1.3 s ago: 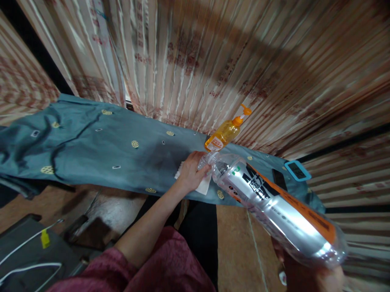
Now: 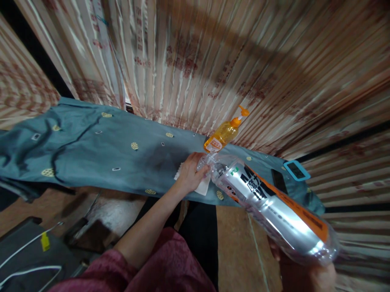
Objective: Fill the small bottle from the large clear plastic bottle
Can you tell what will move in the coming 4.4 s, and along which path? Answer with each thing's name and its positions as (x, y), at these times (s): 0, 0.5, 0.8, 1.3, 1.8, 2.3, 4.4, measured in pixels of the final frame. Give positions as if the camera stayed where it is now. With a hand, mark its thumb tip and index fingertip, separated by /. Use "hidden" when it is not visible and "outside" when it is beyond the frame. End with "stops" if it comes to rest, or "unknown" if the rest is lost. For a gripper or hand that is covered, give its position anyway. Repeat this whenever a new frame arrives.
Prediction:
large clear plastic bottle with silver and orange label: (272, 209) (268, 207) (264, 207) (259, 207) (256, 208) (255, 208) (263, 207)
left hand: (209, 162)/(207, 159) (210, 164)/(208, 160) (208, 164)/(208, 158) (207, 164)/(208, 159) (208, 163)/(208, 159) (210, 163)/(209, 160) (213, 174)/(214, 161)
right hand: (307, 245)/(297, 214) (303, 250)/(299, 218) (297, 251)/(292, 218) (294, 250)/(290, 219) (286, 247)/(287, 219) (288, 253)/(289, 221) (302, 240)/(285, 222)

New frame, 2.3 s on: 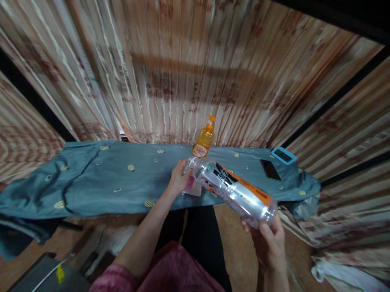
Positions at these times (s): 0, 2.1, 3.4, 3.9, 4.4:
large clear plastic bottle with silver and orange label: (233, 191) (244, 191) (244, 186) stops
left hand: (194, 166)/(193, 164) (198, 174)/(197, 164) (197, 167)/(197, 164) stops
right hand: (259, 217)/(262, 195) (271, 207)/(264, 198) (273, 206)/(264, 201) (274, 206)/(266, 190) (270, 207)/(268, 193)

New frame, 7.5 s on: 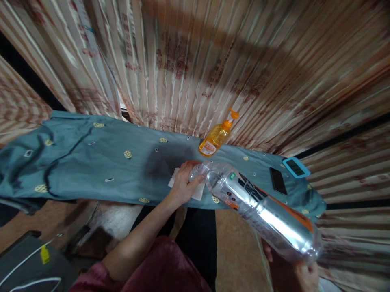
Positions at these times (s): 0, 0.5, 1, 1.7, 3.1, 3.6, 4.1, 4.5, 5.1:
right hand: (292, 254)/(291, 228) (288, 254)/(290, 226) (286, 252)/(288, 225) (287, 252)/(292, 229) (295, 251)/(301, 220) stops

